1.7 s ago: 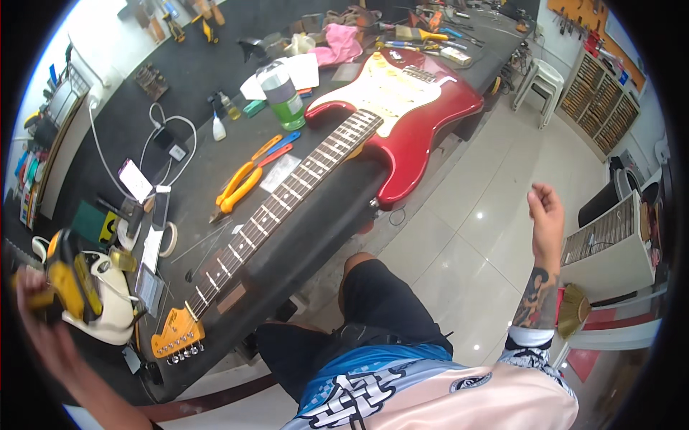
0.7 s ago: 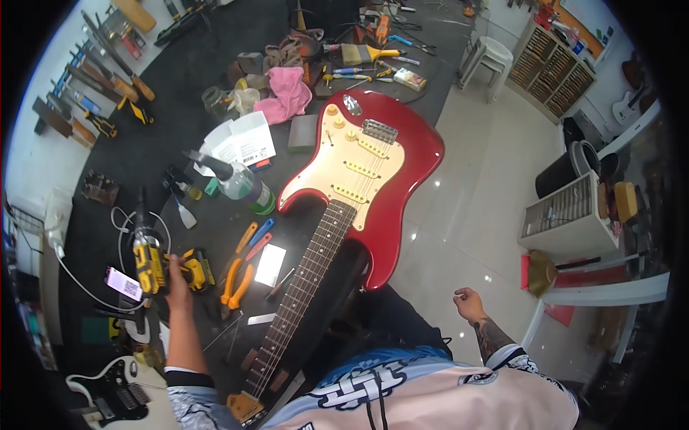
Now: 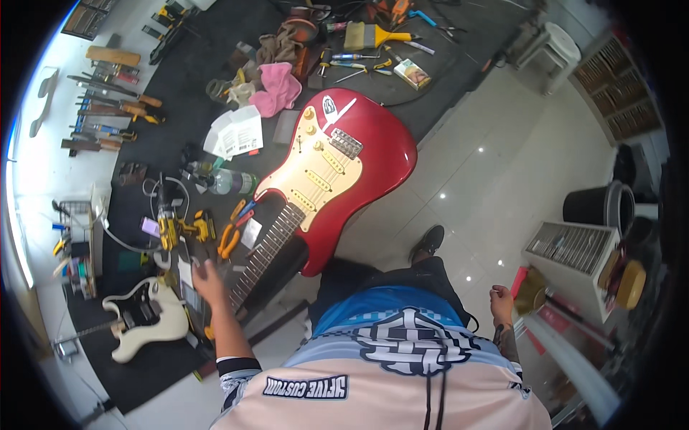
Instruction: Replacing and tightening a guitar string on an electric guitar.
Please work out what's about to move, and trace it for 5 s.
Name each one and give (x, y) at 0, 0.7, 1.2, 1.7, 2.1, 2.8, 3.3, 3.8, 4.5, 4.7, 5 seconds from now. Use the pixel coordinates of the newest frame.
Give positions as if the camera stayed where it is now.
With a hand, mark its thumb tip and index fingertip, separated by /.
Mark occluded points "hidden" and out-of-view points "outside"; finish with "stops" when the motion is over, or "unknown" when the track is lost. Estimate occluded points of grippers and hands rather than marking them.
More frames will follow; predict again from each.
black instrument cable: (431, 88) (431, 88) (431, 88) (431, 88) (431, 88) (431, 88) (431, 88) (440, 77) (448, 84) (444, 81) (446, 69)
left hand: (211, 255)/(198, 255) (366, 168)/(330, 153) (369, 172)/(329, 163) unknown
right hand: (491, 289)/(493, 285) (550, 228)/(550, 226) (543, 170)/(541, 169) (524, 115)/(522, 116) (530, 125)/(528, 127) (476, 89)/(470, 85) (437, 26)/(432, 24) (454, 50)/(449, 49) (391, 118)/(387, 114) (391, 113)/(387, 108) (396, 110)/(391, 105)

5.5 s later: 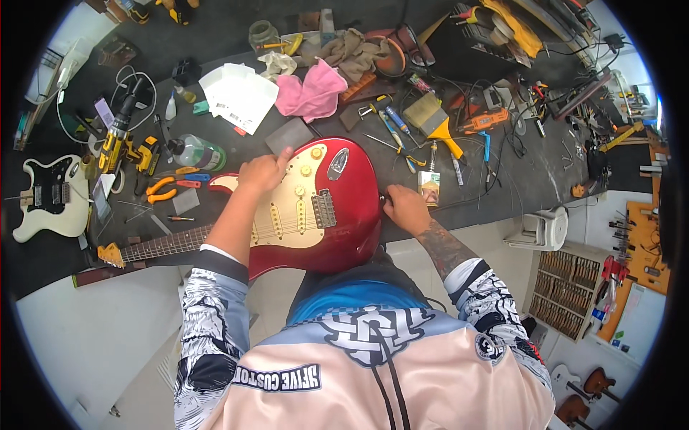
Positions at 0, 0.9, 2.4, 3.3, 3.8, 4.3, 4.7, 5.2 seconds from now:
black instrument cable: (452, 206) (403, 204) (415, 222) (419, 206) (418, 208) (414, 195) (403, 153) (404, 183)
pink cloth: (310, 90) (310, 90) (323, 35) stops
grey sanding sponge: (289, 135) (289, 135) (311, 21) (363, 23) stops
left hand: (286, 143)/(275, 164) (288, 150)/(279, 161) (302, 41)/(288, 10) (293, 153)/(276, 137) (266, 248)/(243, 236) (218, 286)/(212, 286) (219, 280)/(234, 259) (265, 295)/(252, 301)
right hand: (388, 199)/(389, 192) (350, 124)/(348, 122) (429, 134)/(435, 132) (375, 130)/(368, 126) (346, 149)/(345, 151) (342, 150)/(342, 149) (327, 159)/(330, 157) (318, 208)/(309, 198)

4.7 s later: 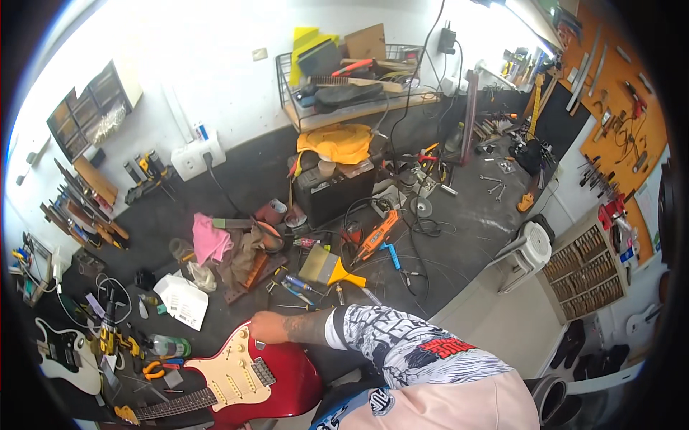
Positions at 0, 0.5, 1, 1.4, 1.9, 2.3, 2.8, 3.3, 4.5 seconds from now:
black instrument cable: (312, 309) (308, 337) stops
left hand: outside/(224, 418) outside outside outside (150, 416)/(151, 414) (143, 419)/(141, 417) (140, 415)/(149, 414) stops
right hand: (261, 332)/(263, 330) (258, 372)/(248, 367) (245, 400)/(231, 387) (248, 402)/(238, 391) (250, 404)/(244, 393) (248, 408)/(241, 396) (244, 404)/(234, 392) stops

